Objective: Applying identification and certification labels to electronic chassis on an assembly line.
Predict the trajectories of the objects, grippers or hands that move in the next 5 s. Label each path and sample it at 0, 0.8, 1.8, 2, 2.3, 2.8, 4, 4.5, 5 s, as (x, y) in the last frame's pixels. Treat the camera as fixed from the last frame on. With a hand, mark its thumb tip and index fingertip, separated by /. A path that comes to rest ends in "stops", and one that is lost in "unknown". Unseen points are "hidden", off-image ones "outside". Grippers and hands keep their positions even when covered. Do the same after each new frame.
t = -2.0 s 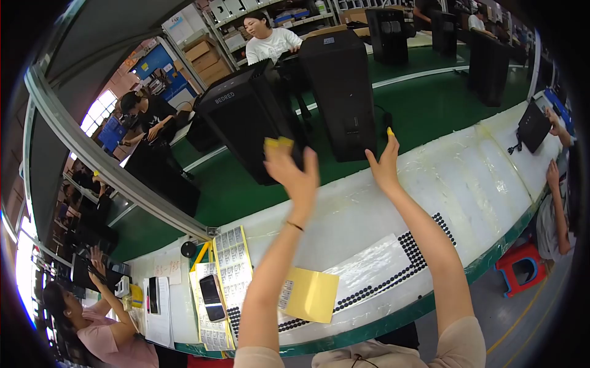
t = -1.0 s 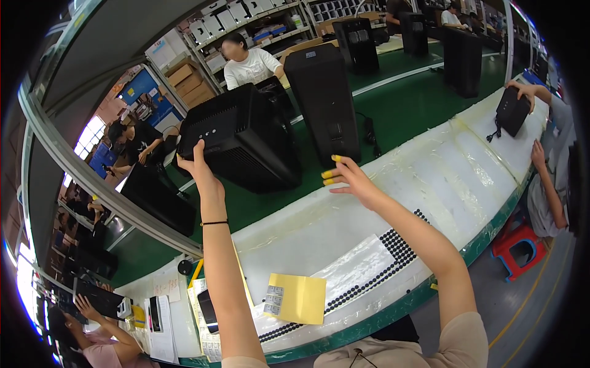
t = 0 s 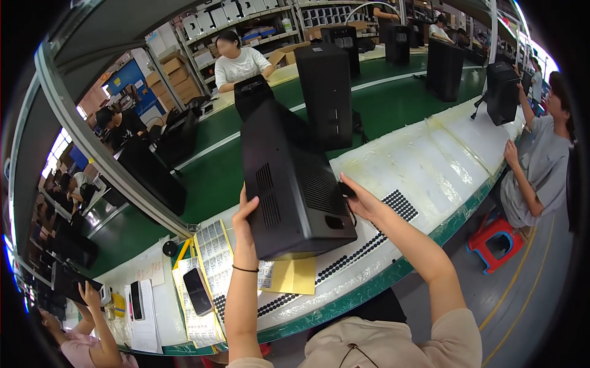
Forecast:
black chassis: (293, 184) (338, 162) stops
folded yellow label sheet: (289, 276) (289, 276) (289, 276) (289, 276) (289, 276) (289, 276) (295, 272) (312, 268) (325, 284)
left hand: (253, 199)/(254, 183) (353, 215)/(309, 189) (393, 362)/(386, 347) outside/(398, 360) (294, 318)/(291, 309) (269, 282)/(250, 267) (272, 271)/(261, 258) (309, 283)/(306, 283) (319, 284)/(322, 276)
right hand: (343, 174)/(327, 181) (356, 176)/(350, 163) (386, 190)/(381, 186) (385, 186)/(380, 182) (386, 202)/(391, 186) (409, 221)/(417, 203) (385, 240)/(387, 229) (331, 274)/(324, 272) (339, 271)/(343, 268)

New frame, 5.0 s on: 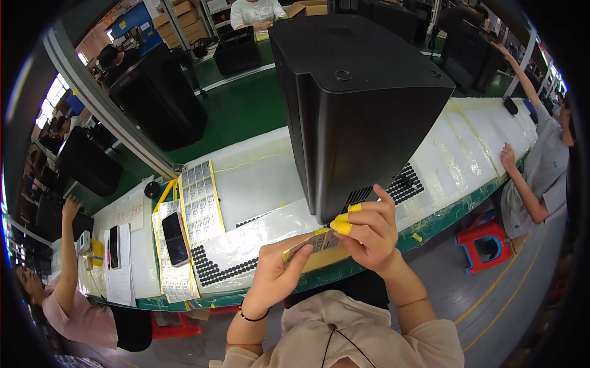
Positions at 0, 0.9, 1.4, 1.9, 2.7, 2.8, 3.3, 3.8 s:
folded yellow label sheet: (316, 248) (325, 247) (328, 246) (356, 234) (363, 229) (364, 227) (362, 224) (418, 198)
silver certification label: hidden hidden hidden (382, 218) (394, 209) (393, 209) (384, 216) hidden
left hand: (310, 247)/(314, 239) (314, 241)/(317, 230) (310, 234)/(312, 232) (286, 223)/(317, 224) (326, 243)/(327, 239) (323, 241)/(323, 238) (320, 234)/(316, 224) (341, 199)/(354, 178)
right hand: (335, 236)/(341, 233) (339, 228)/(339, 224) (345, 233)/(353, 231) (386, 214)/(394, 211) (402, 208)/(409, 207) (401, 209)/(407, 208) (395, 210)/(404, 208) (493, 214)/(494, 209)

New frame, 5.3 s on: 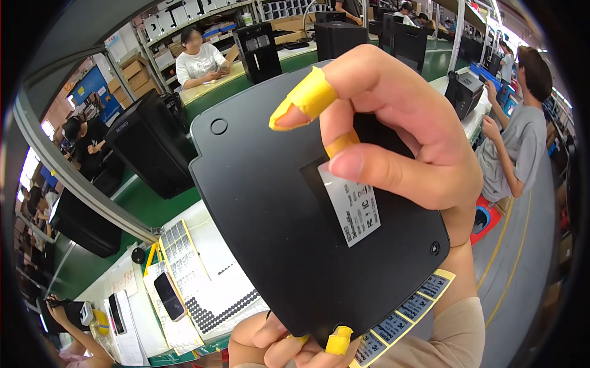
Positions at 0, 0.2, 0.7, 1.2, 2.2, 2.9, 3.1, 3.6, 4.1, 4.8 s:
black chassis: (309, 212) (308, 213) (305, 215) (304, 216) (306, 178) (238, 163) (236, 164) (229, 161) stops
folded yellow label sheet: (406, 317) (404, 318) (405, 318) (403, 319) (380, 281) (192, 287) (208, 279) stops
silver certification label: (350, 204) (346, 209) (347, 208) (343, 212) (299, 145) (199, 102) (208, 100) (205, 104) stops
left hand: (279, 304)/(275, 297) (299, 301)/(300, 296) (310, 327)/(318, 328) (305, 323)/(320, 329) (313, 283)/(330, 292) (162, 284)/(156, 281) (196, 276)/(186, 268) (292, 278)/(289, 264) (288, 275)/(287, 270) (295, 268)/(292, 265)
right hand: (340, 171)/(304, 116) (333, 179)/(302, 119) (338, 176)/(306, 118) (331, 177)/(300, 130) (364, 74)/(355, 52) (254, 127)/(264, 88) (251, 133)/(263, 95) (311, 222)/(308, 221) (311, 254)/(309, 251) (254, 114)/(254, 99)

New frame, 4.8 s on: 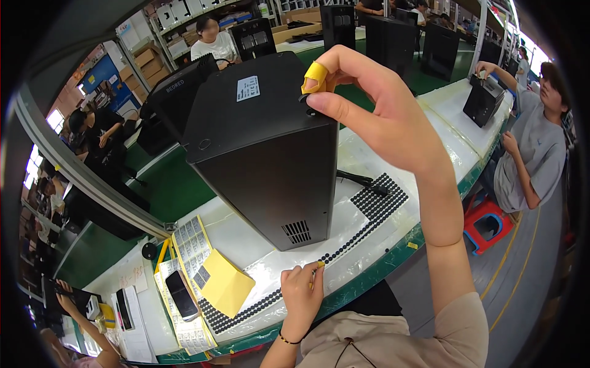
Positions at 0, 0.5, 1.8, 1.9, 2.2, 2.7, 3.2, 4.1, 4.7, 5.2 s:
round black rubber pad: (304, 98) (316, 116) hidden hidden (316, 122) (316, 122) (316, 122) (308, 125) (294, 125) (288, 123)
left hand: (321, 271)/(319, 268) (307, 270)/(305, 267) (191, 178)/(186, 157) (194, 181)/(187, 156) (215, 192)/(195, 155) (220, 192)/(196, 154) (223, 191)/(198, 154) (215, 191)/(189, 156) (206, 190)/(176, 157) (199, 190)/(170, 159)
right hand: (315, 109)/(315, 91) (318, 112)/(329, 97) (341, 109)/(351, 96) (342, 106)/(352, 93) (314, 41)/(313, 40) (284, 53)/(292, 53) (288, 54)/(292, 54) (277, 55)/(262, 44) (273, 54)/(261, 46) (272, 53)/(258, 41)

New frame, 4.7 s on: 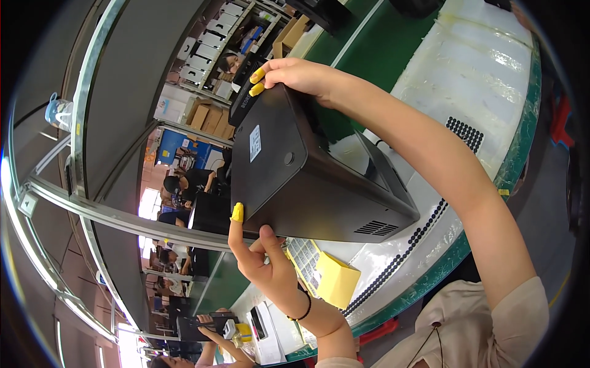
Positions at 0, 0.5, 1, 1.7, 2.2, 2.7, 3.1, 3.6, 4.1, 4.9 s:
black chassis: (304, 170) (313, 171) (314, 173) (320, 173) (307, 169) (294, 177) (286, 181) (289, 184) (250, 180) (241, 146)
silver certification label: (254, 143) (256, 142) (253, 142) (254, 141) (253, 141) (257, 144) (255, 140) (237, 163) (221, 178) (214, 131)
round black rubber pad: (289, 158) (285, 158) (276, 160) (273, 161) (286, 158) (315, 149) (319, 138) (310, 153) (277, 160) hidden
round black rubber pad: hidden hidden (233, 214) (230, 215) (236, 213) (264, 203) (268, 194) (254, 209) (260, 217) hidden
left hand: (263, 226)/(233, 213) (260, 228)/(232, 215) (211, 235)/(192, 215) (227, 130)/(215, 116) (235, 126)/(228, 117) (235, 151)/(225, 133) (235, 146)/(224, 127) (402, 226)/(396, 216) (360, 176)/(366, 155) (366, 155)/(351, 147)
right hand: (266, 85)/(254, 83) (265, 84)/(249, 81) (261, 85)/(249, 82) (260, 83)/(250, 82) (266, 82)/(254, 82) (273, 83)/(261, 80) (276, 72)/(263, 61) (296, 208)/(283, 113) (248, 193)/(239, 154) (236, 115)/(235, 112)

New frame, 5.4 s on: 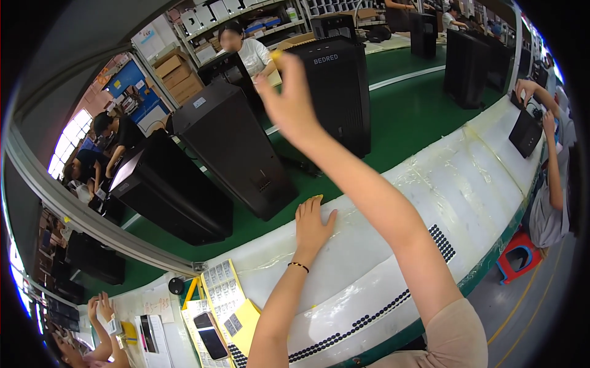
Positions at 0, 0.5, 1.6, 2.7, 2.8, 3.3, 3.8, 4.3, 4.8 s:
black chassis: (334, 99) (337, 100) (395, 206) (318, 246) (325, 245) stops
folded yellow label sheet: (242, 327) (242, 327) (242, 327) (242, 327) (242, 327) (242, 327) (263, 328) outside outside
left hand: (334, 213)/(322, 197) (336, 211)/(325, 197) (333, 202)/(358, 196) (335, 289)/(262, 275) (335, 292)/(266, 277) (245, 315)/(234, 306) (241, 320)/(231, 308) (294, 359)/(269, 349) (305, 355)/(315, 352)
right hand: (266, 75)/(281, 54) (355, 42)/(372, 41) (457, 203)/(431, 194) (366, 194)/(348, 187) (368, 201)/(357, 190) (395, 239)/(394, 222) (407, 273)/(408, 256) (338, 353)/(332, 352) (333, 345)/(323, 348)

